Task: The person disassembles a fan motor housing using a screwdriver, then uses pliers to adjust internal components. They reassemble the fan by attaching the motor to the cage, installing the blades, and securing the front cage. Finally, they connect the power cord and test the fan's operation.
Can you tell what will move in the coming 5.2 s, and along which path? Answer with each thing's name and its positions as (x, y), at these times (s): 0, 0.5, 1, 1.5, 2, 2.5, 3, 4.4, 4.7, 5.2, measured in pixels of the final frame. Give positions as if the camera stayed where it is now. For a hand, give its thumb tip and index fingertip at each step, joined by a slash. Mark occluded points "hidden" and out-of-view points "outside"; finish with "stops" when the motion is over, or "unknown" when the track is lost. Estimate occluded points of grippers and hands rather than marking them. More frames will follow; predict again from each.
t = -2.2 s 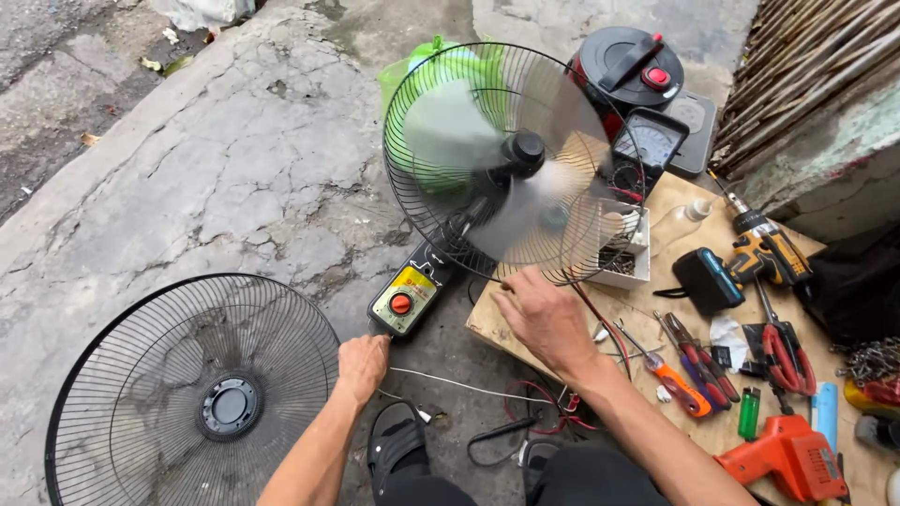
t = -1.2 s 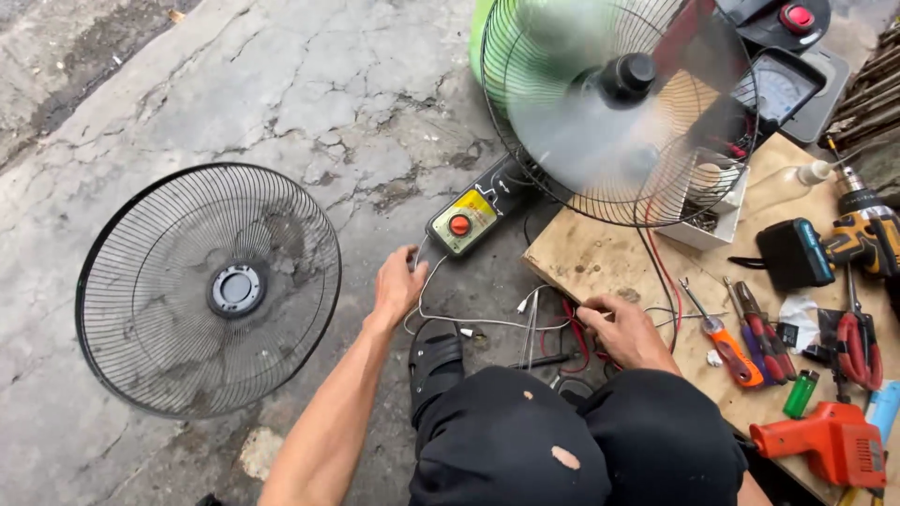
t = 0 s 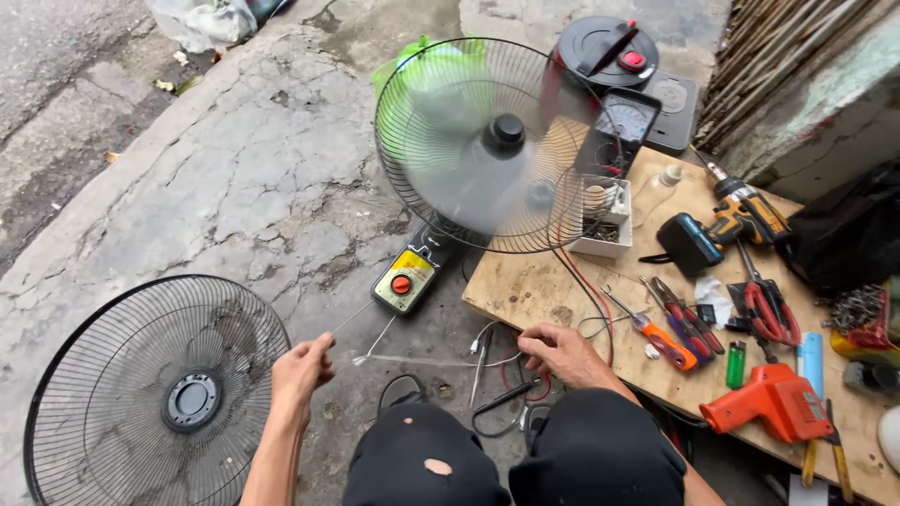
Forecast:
white pull cord with knob: (342, 325) (290, 376) (293, 391) (318, 391) (315, 385) (315, 385) (315, 385) (323, 389) (327, 377) (333, 373)
left hand: (328, 336)/(335, 344) (256, 399)/(261, 391) (238, 435)/(237, 425) (372, 351)/(368, 339) (397, 322)/(365, 282) (378, 306)/(371, 291) (368, 310)/(373, 298) (364, 311)/(370, 302) (367, 306)/(373, 302) (369, 311)/(374, 310)
right hand: (521, 341)/(517, 349) (534, 356)/(531, 356) (542, 359)/(539, 362) (628, 271)/(625, 259) (423, 286)/(441, 267) (436, 281)/(445, 275) (420, 333)/(421, 315) (391, 327)/(385, 298) (387, 329)/(380, 301) (395, 337)/(388, 309)

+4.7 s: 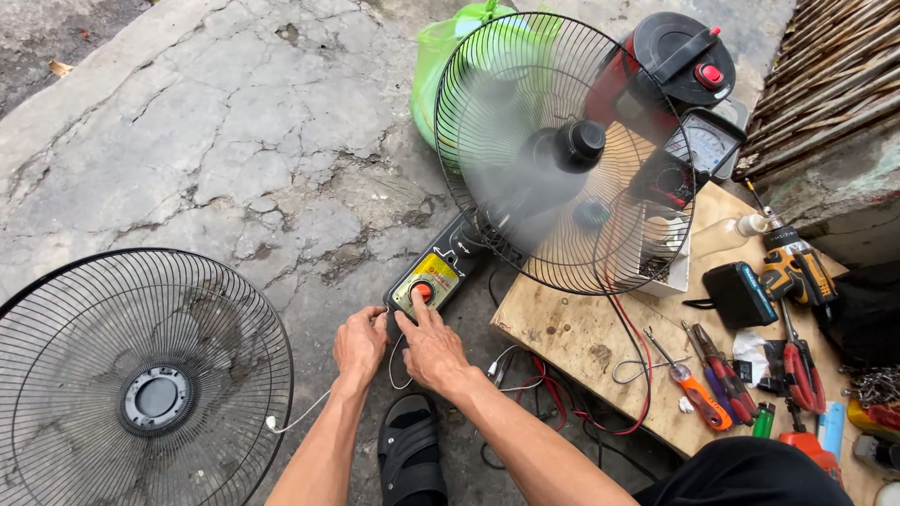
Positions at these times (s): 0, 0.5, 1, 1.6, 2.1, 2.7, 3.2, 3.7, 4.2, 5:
white pull cord with knob: (325, 395) (329, 385) (330, 378) (325, 392) (327, 372) stops
white pull cord with knob: (401, 387) (401, 387) (401, 387) (401, 387) (401, 387) (401, 387) (401, 387) (413, 377) (412, 379) (419, 345)
left hand: (381, 317)/(386, 311) (379, 319)/(383, 317) (385, 310)/(386, 307) (378, 319)/(386, 304) (395, 344)/(393, 330) (403, 338)/(400, 334) (399, 344)/(399, 336) (405, 347)/(403, 332) (388, 364)/(395, 351) (425, 359)/(424, 365)
right hand: (407, 353)/(400, 316) (411, 360)/(404, 324) (411, 361)/(404, 324) (411, 360)/(403, 320) (438, 377)/(442, 346) (432, 368)/(411, 332) (449, 358)/(431, 314) (411, 336)/(426, 345) (413, 334)/(428, 344) (417, 339)/(409, 337)

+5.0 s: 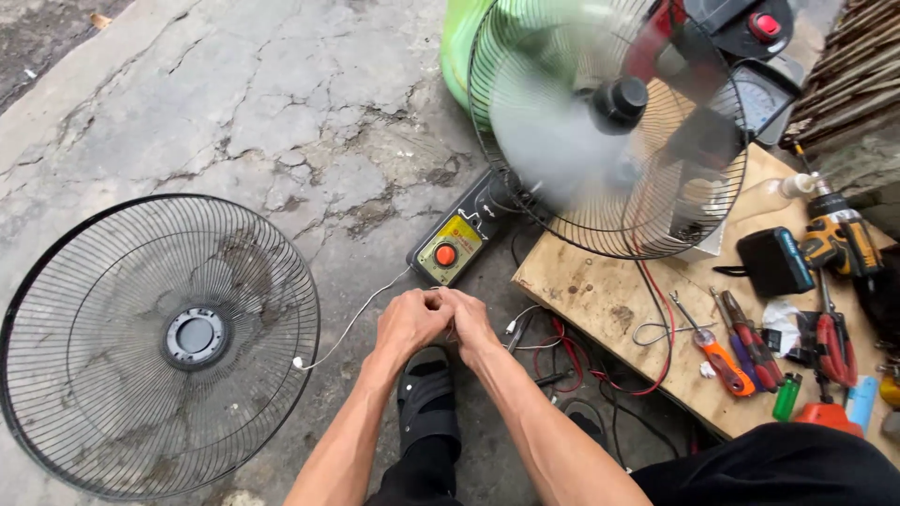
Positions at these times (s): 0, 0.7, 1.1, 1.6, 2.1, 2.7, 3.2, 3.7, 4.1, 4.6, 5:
white pull cord with knob: (440, 295) (470, 341) (488, 344) (486, 341) (486, 340) (482, 343) (489, 350) (445, 313) (517, 333) (436, 324) (485, 290)
left hand: (446, 307)/(444, 315) (439, 294)/(418, 234) (440, 292)/(420, 235) (443, 291)/(420, 235) (444, 291)/(422, 234) (445, 292)/(422, 234) (451, 292)/(454, 291) (401, 295)/(390, 333) (553, 381)/(546, 290) (480, 352)/(468, 301) (777, 383)/(778, 346)
right hand: (438, 293)/(431, 292) (433, 327)/(428, 308) (434, 333)/(418, 327) (433, 335)/(415, 335) (434, 335)/(419, 340) (421, 341)/(420, 353) (423, 352)/(421, 356) (548, 339)/(544, 329) (555, 326)/(535, 312) (645, 372)/(620, 374) (810, 410)/(760, 377)

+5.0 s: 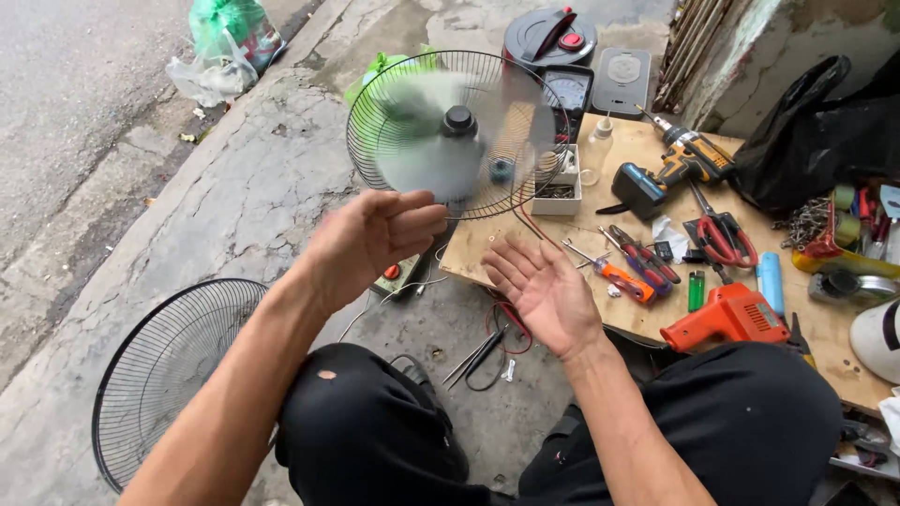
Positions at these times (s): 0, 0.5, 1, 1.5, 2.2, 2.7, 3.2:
left hand: (398, 200)/(438, 196) (480, 214)/(537, 215) (575, 275)/(589, 273) (523, 262)/(551, 269) (534, 205)/(543, 204) (492, 168)/(552, 172) (516, 188)/(529, 179)
right hand: (540, 245)/(508, 237) (592, 247)/(580, 256) (591, 267)/(589, 257) (563, 291)/(544, 256) (577, 218)/(578, 173) (513, 213)/(505, 178) (518, 217)/(511, 178)

